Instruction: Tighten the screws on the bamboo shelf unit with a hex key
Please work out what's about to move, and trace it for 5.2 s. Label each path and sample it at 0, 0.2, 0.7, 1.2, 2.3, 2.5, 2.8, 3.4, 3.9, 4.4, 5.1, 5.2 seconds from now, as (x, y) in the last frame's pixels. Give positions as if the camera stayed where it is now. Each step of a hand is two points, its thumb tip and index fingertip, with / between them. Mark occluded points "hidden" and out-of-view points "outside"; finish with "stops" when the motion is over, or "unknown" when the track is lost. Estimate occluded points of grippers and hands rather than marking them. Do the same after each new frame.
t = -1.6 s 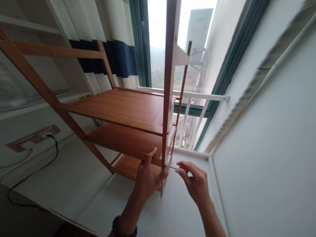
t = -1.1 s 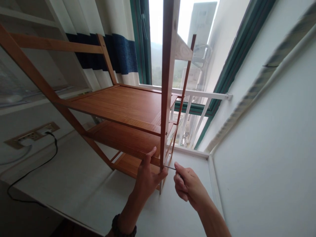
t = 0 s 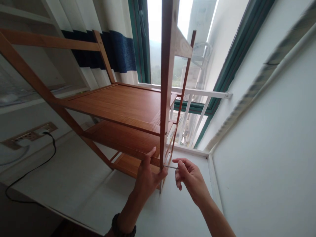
small metal hex key: (172, 167) (171, 169) (169, 167) (166, 166) (165, 165) (167, 166) (166, 166) (167, 167) (167, 166) (171, 168) (173, 187) (162, 189)
left hand: (162, 166)/(155, 149) (162, 166)/(154, 149) (162, 167)/(158, 151) (161, 165)/(158, 149) (145, 145)/(165, 152) (152, 150)/(166, 149) (153, 152)/(168, 148) (153, 151)/(167, 147) (153, 151)/(167, 148) (154, 152)/(169, 151) (155, 164)/(166, 169) (141, 174)/(149, 173)
right hand: (180, 163)/(173, 166) (177, 173)/(172, 167) (173, 166)/(173, 182) (173, 182)/(167, 167) (173, 181)/(166, 165) (174, 181)/(169, 166) (173, 171)/(170, 174) (174, 175)/(170, 168) (172, 165)/(171, 182) (176, 168)/(176, 182) (178, 192)/(174, 204) (168, 193)/(164, 203)

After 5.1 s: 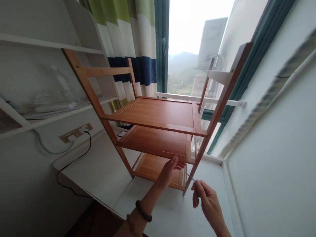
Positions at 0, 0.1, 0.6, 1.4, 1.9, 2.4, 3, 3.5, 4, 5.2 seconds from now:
small metal hex key: (192, 178) (182, 179) (117, 172) (110, 147) (109, 140) (113, 142) (110, 138) (100, 112) (122, 100) (134, 96)
left hand: (176, 158)/(185, 164) (165, 165)/(170, 166) (109, 169)/(115, 165) (107, 149)/(113, 149) (107, 141)/(111, 143) (109, 143)/(116, 143) (106, 139)/(112, 140) (95, 113)/(102, 115) (119, 100)/(124, 100) (131, 96)/(136, 96)
right hand: (197, 182)/(193, 192) (188, 182)/(183, 192) (120, 172)/(119, 180) (110, 156)/(112, 155) (114, 148)/(123, 142) (118, 144)/(123, 145) (111, 144)/(116, 141) (112, 103)/(118, 104) (128, 102)/(140, 97) (135, 99)/(141, 102)

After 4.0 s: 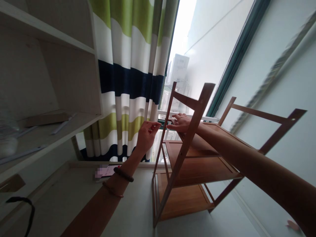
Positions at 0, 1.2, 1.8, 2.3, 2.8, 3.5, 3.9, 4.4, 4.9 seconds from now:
small metal hex key: (160, 125) (162, 118) (163, 118) (162, 116) (161, 118) (158, 118) (161, 116) stops
left hand: (160, 127)/(161, 126) (161, 119)/(162, 119) (164, 118)/(165, 119) (163, 115)/(163, 117) (160, 117)/(160, 118) (155, 116)/(155, 115) stops
right hand: (167, 127)/(172, 120) (163, 122)/(166, 125) stops

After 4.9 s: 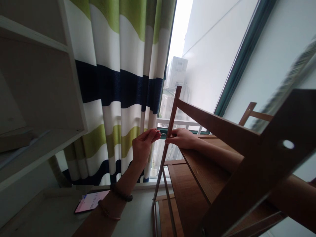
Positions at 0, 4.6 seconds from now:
left hand: (156, 132)/(156, 128) (153, 138)/(155, 132)

